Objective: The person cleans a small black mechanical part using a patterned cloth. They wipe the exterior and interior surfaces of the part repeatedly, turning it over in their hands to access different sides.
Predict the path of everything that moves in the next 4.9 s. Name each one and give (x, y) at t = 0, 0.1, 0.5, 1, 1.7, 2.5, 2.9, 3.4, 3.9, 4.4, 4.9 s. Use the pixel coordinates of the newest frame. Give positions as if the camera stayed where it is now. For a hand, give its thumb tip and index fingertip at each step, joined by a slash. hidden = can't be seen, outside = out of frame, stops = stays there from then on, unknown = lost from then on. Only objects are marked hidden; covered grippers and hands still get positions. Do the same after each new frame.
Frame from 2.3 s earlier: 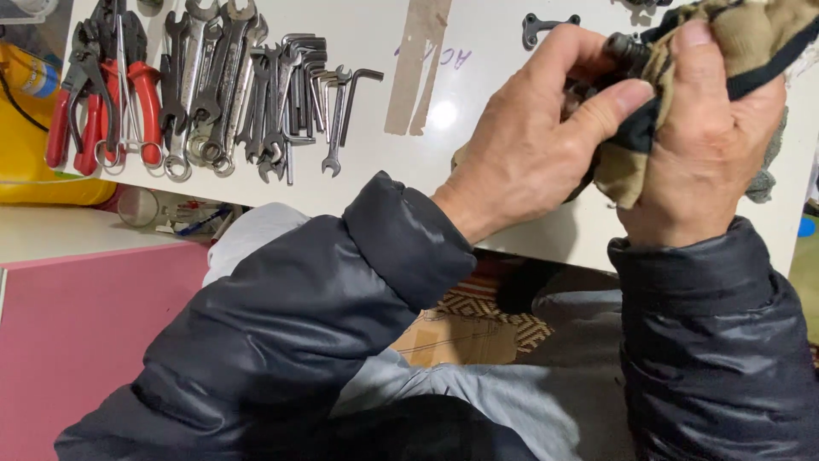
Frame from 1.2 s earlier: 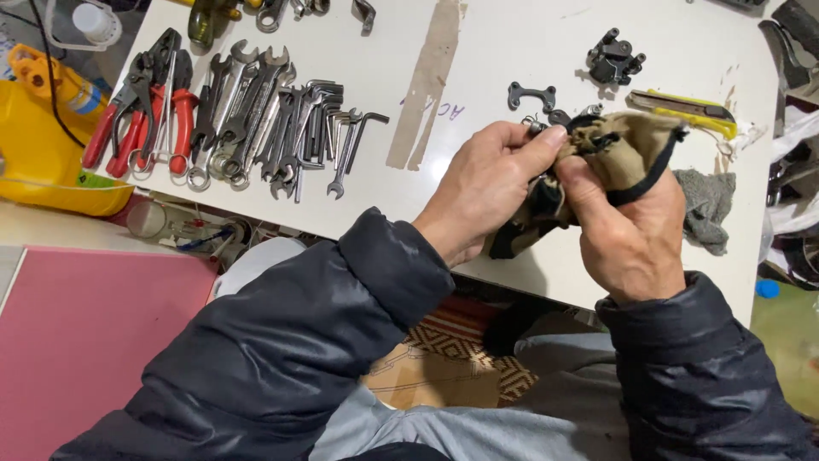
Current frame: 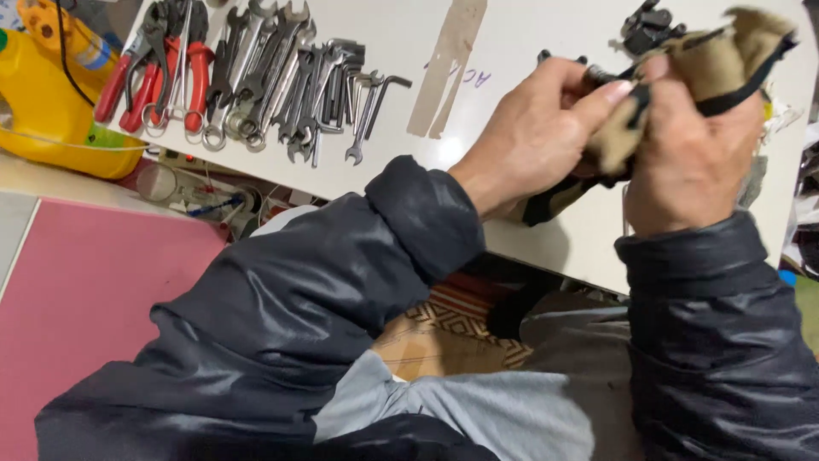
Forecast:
small black mechanical part: (601, 87) (596, 76) (596, 58) (622, 78) (624, 81) (598, 98) (595, 93) (594, 105) (603, 117) (609, 109) (606, 140)
tan and black patterned cloth: (678, 87) (667, 85) (669, 86) (694, 103) (690, 126) (654, 115) (674, 98) (668, 101) (676, 122) (753, 87) (700, 115)
left hand: (619, 85)/(601, 98) (626, 81)/(607, 93) (620, 53)/(620, 70) (636, 26)/(629, 69) (651, 19)/(619, 59) (614, 48)/(581, 87) (629, 42)/(597, 97) (626, 57)/(595, 104) (644, 65)/(618, 120) (630, 58)/(613, 100) (646, 78)/(605, 121)
right hand: (656, 65)/(650, 58) (674, 54)/(680, 45) (633, 70)/(652, 43) (750, 61)/(729, 48) (723, 82)/(695, 115) (639, 107)/(629, 130) (635, 105)/(628, 118) (636, 110)/(628, 111) (624, 126)/(629, 110) (737, 83)/(737, 73) (659, 109)/(649, 97)

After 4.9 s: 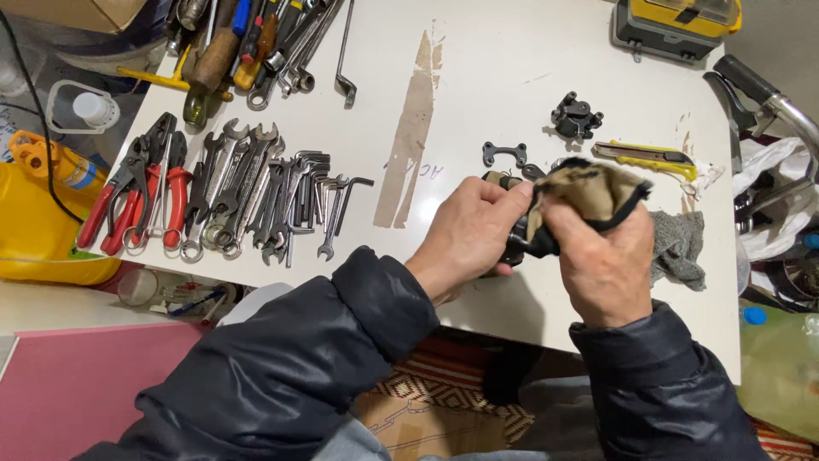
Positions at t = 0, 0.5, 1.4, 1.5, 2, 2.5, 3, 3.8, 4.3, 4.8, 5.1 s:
small black mechanical part: (516, 228) (507, 201) (510, 216) (517, 224) (513, 232) (530, 211) (515, 210) (529, 215) (511, 206) (533, 220) (536, 205)
tan and black patterned cloth: (582, 202) (569, 207) (580, 214) (582, 214) (570, 232) (592, 221) (574, 229) (583, 244) (588, 219) (577, 250) (573, 255)
left hand: (532, 178)/(513, 211) (509, 152)/(530, 187) (518, 171)/(534, 192) (525, 177)/(520, 205) (523, 196)/(520, 223) (534, 183)/(528, 166) (521, 166)/(518, 180) (545, 183)/(538, 183) (510, 149)/(530, 182) (546, 182)/(542, 180) (551, 183)/(557, 155)
right hand: (550, 201)/(541, 191) (535, 217)/(541, 188) (543, 225)/(546, 210) (538, 227)/(554, 210) (550, 237)/(551, 215) (551, 221)/(559, 211) (525, 240)/(535, 216) (538, 243)/(550, 227) (561, 240)/(583, 179) (542, 248)/(547, 221) (573, 240)/(565, 187)

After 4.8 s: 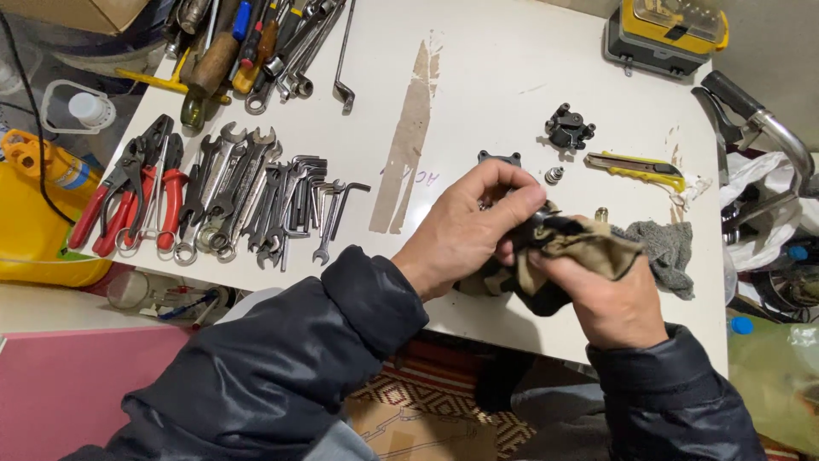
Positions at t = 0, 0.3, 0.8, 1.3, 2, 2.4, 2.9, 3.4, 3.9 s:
small black mechanical part: (527, 227) (531, 211) (513, 214) (533, 209) (544, 220) (536, 212) (522, 198) (536, 193) (531, 195)
tan and black patterned cloth: (569, 256) (566, 261) (543, 254) (553, 277) (554, 283) (560, 274) (540, 271) (539, 277) (531, 276)
left hand: (541, 190)/(536, 188) (545, 190)/(551, 163) (529, 198)/(538, 185) (528, 234)/(561, 201) (540, 234)/(578, 192) (543, 244)/(554, 161) (535, 202)/(542, 192) (546, 219)/(563, 153) (532, 211)/(552, 148)
right hand: (536, 254)/(541, 227) (566, 246)/(559, 195) (519, 267)/(537, 202) (563, 262)/(547, 204) (567, 271)/(543, 211) (540, 274)/(539, 251) (522, 274)/(521, 242) (542, 262)/(539, 237) (529, 270)/(521, 240)

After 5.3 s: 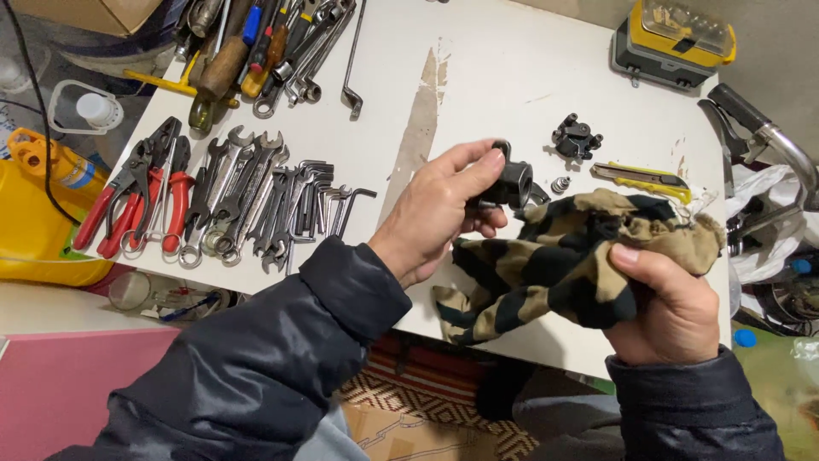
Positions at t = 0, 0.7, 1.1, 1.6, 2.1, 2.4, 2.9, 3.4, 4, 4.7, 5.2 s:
small black mechanical part: (504, 181) (515, 202) (533, 221) (531, 221) (532, 215) (535, 234) (514, 217) (515, 235) (525, 236) stops
tan and black patterned cloth: (582, 256) (609, 235) (604, 233) (580, 234) (591, 233) (597, 227) (584, 236) (582, 236) (595, 239) (597, 241) (601, 235)
left hand: (499, 155)/(511, 150) (510, 162)/(528, 203) (534, 189)/(535, 221) (530, 198)/(542, 217) (528, 185)/(529, 218) (537, 196)/(540, 226) (524, 183)/(532, 208) (530, 207)/(545, 219) (536, 207)/(548, 217) stops
right hand: (620, 252)/(604, 196) (596, 267)/(605, 196) (567, 238)/(572, 200) (552, 230)/(568, 216) (553, 231)/(567, 184) (575, 225)/(595, 196) (552, 244)/(574, 202) (544, 231)/(560, 204) (562, 237)/(569, 199) (559, 244)/(566, 226) (570, 238)/(582, 203)

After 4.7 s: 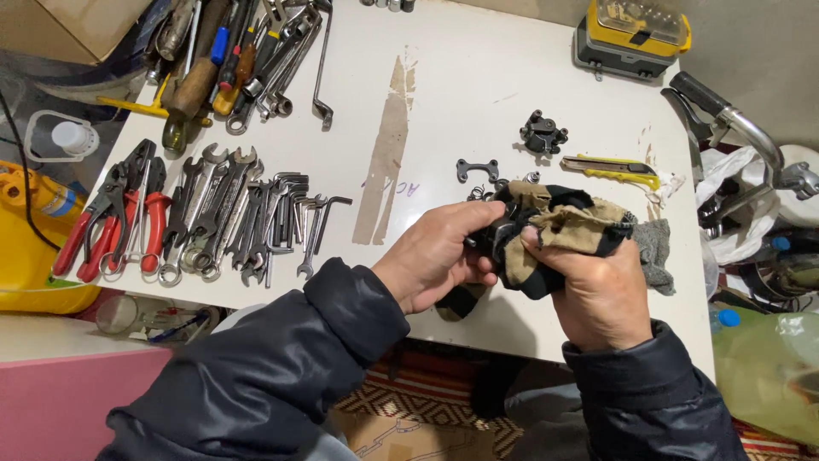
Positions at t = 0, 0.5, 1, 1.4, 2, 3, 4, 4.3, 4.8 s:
small black mechanical part: (491, 233) (493, 233) (482, 228) (486, 228) (489, 224) (492, 227) (482, 224) (495, 215) (490, 211)
tan and black patterned cloth: (557, 230) (561, 225) (547, 237) (552, 237) (569, 215) (546, 238) (537, 245) (553, 232) (539, 240)
left hand: (501, 207)/(513, 220) (500, 202)/(509, 214) (497, 196)/(514, 214) (497, 195)/(503, 227) (487, 195)/(500, 208) (508, 201)/(503, 228) (487, 182)/(510, 214) (500, 201)/(509, 199) (496, 208)/(502, 187)
right hand: (522, 236)/(527, 219) (531, 230)/(541, 195) (512, 250)/(544, 207) (520, 249)/(542, 211) (576, 202)/(590, 197) (517, 236)/(533, 208) (504, 245)/(519, 226) (547, 239)/(532, 223) (506, 251)/(508, 222)

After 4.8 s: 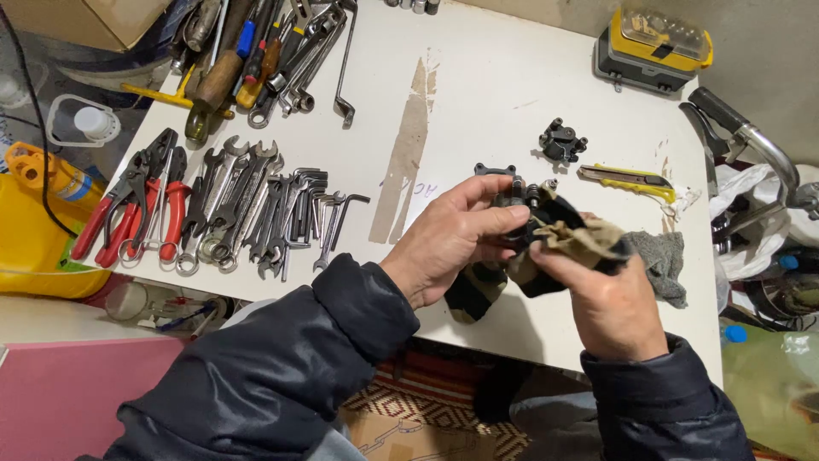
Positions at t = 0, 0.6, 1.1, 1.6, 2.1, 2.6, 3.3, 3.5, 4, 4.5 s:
tan and black patterned cloth: (563, 246) (537, 263) (532, 251) (511, 281) (501, 286) (512, 288) (510, 292) (510, 300) (522, 313) (523, 308)
left hand: (525, 212)/(530, 192) (516, 219)/(518, 198) (508, 221)/(515, 186) (529, 226)/(535, 198) (506, 224)/(520, 202) (522, 231)/(521, 208) (517, 222)/(525, 204) (517, 226)/(525, 208) (531, 255)/(520, 209) (522, 248)/(528, 215)
right hand: (530, 255)/(532, 227) (540, 245)/(540, 232) (564, 231)/(557, 209) (532, 244)/(533, 221) (519, 247)/(523, 219) (526, 240)/(536, 232) (517, 246)/(539, 224) (523, 246)/(532, 232) (520, 251)/(526, 250) (530, 251)/(539, 241)

